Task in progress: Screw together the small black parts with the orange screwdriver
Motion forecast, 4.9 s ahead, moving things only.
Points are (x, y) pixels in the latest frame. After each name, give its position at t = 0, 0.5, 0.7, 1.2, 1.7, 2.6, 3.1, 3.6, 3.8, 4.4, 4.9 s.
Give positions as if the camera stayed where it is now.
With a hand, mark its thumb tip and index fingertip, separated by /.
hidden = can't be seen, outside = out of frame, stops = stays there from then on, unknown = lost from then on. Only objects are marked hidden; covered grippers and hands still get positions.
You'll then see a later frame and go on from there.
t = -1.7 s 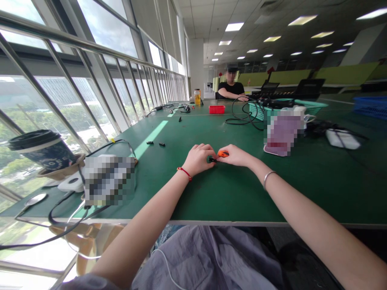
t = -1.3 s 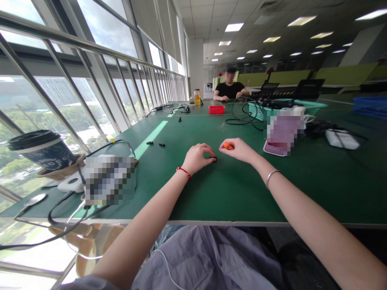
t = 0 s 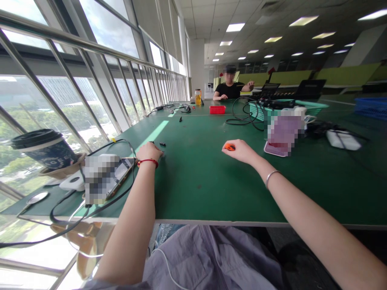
orange screwdriver: (229, 147) (228, 148) (228, 148) (226, 149) (223, 153) (238, 134) (227, 141) stops
small black part: (163, 154) (160, 154) (160, 154) (170, 153) (215, 159) stops
left hand: (163, 154)/(159, 153) (160, 152)/(156, 152) (160, 154)/(156, 153) (170, 154)/(168, 154) (216, 162)/(213, 162) stops
right hand: (223, 151)/(224, 153) (223, 153)/(223, 154) (222, 153)/(223, 154) (221, 154)/(221, 154) (219, 159)/(218, 158) (228, 130)/(235, 133) (218, 140)/(227, 141) (218, 140)/(227, 141) (219, 138)/(227, 141) (218, 138)/(224, 137) (218, 140)/(224, 146)

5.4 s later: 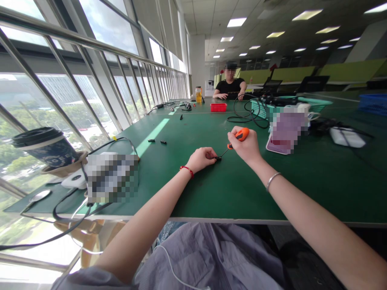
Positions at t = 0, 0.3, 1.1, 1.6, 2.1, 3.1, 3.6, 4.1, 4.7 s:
orange screwdriver: (238, 139) (237, 138) (236, 136) (234, 135) (236, 137) (237, 139) (233, 136) stops
right hand: (228, 135)/(234, 143) (228, 135)/(233, 143) (228, 135)/(229, 134) (226, 136)/(232, 124) (228, 134)/(230, 130) (223, 133)/(228, 136) (222, 136)/(228, 128) stops

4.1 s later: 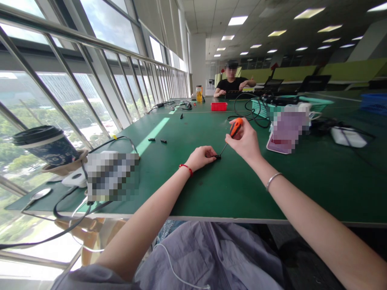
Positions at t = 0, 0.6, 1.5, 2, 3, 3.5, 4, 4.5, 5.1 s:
orange screwdriver: (233, 132) (231, 134) (235, 138) (228, 143) hidden hidden (256, 106) (239, 125) (229, 133)

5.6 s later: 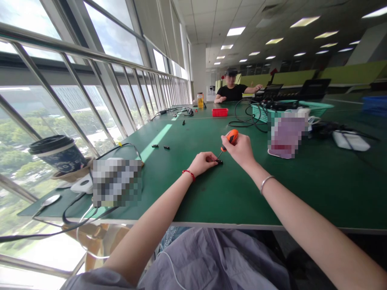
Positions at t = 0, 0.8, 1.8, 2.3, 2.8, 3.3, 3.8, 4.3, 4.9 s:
right hand: (221, 137)/(227, 145) (223, 137)/(226, 130) (222, 141)/(225, 128) (221, 142)/(223, 130) (222, 142)/(223, 130) (221, 141)/(223, 134) (219, 142)/(222, 131) stops

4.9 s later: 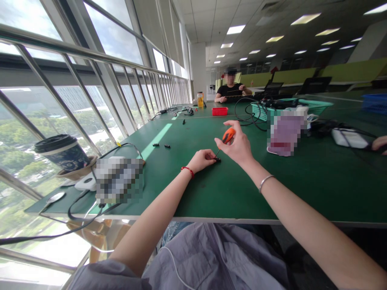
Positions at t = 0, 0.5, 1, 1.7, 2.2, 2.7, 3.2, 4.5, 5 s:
orange screwdriver: (226, 139) (227, 141) (226, 141) (227, 141) (238, 137) (235, 139) (233, 139) (232, 136) (236, 139)
right hand: (216, 141)/(223, 127) (217, 140)/(219, 137) (216, 139)/(219, 134) (217, 139)/(221, 133) (231, 134)/(235, 140) (228, 136)/(233, 142) (222, 136)/(230, 130) (227, 133)/(230, 127) (227, 132)/(231, 130)

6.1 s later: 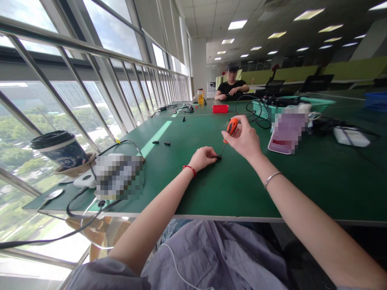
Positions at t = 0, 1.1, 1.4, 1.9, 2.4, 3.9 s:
orange screwdriver: (230, 130) (228, 134) (232, 136) (229, 140) (229, 140) (236, 136)
right hand: (223, 134)/(230, 124) (220, 135)/(228, 131) (224, 136)/(225, 133) (219, 137)/(224, 145) (219, 138)/(224, 146) (227, 129)/(225, 134)

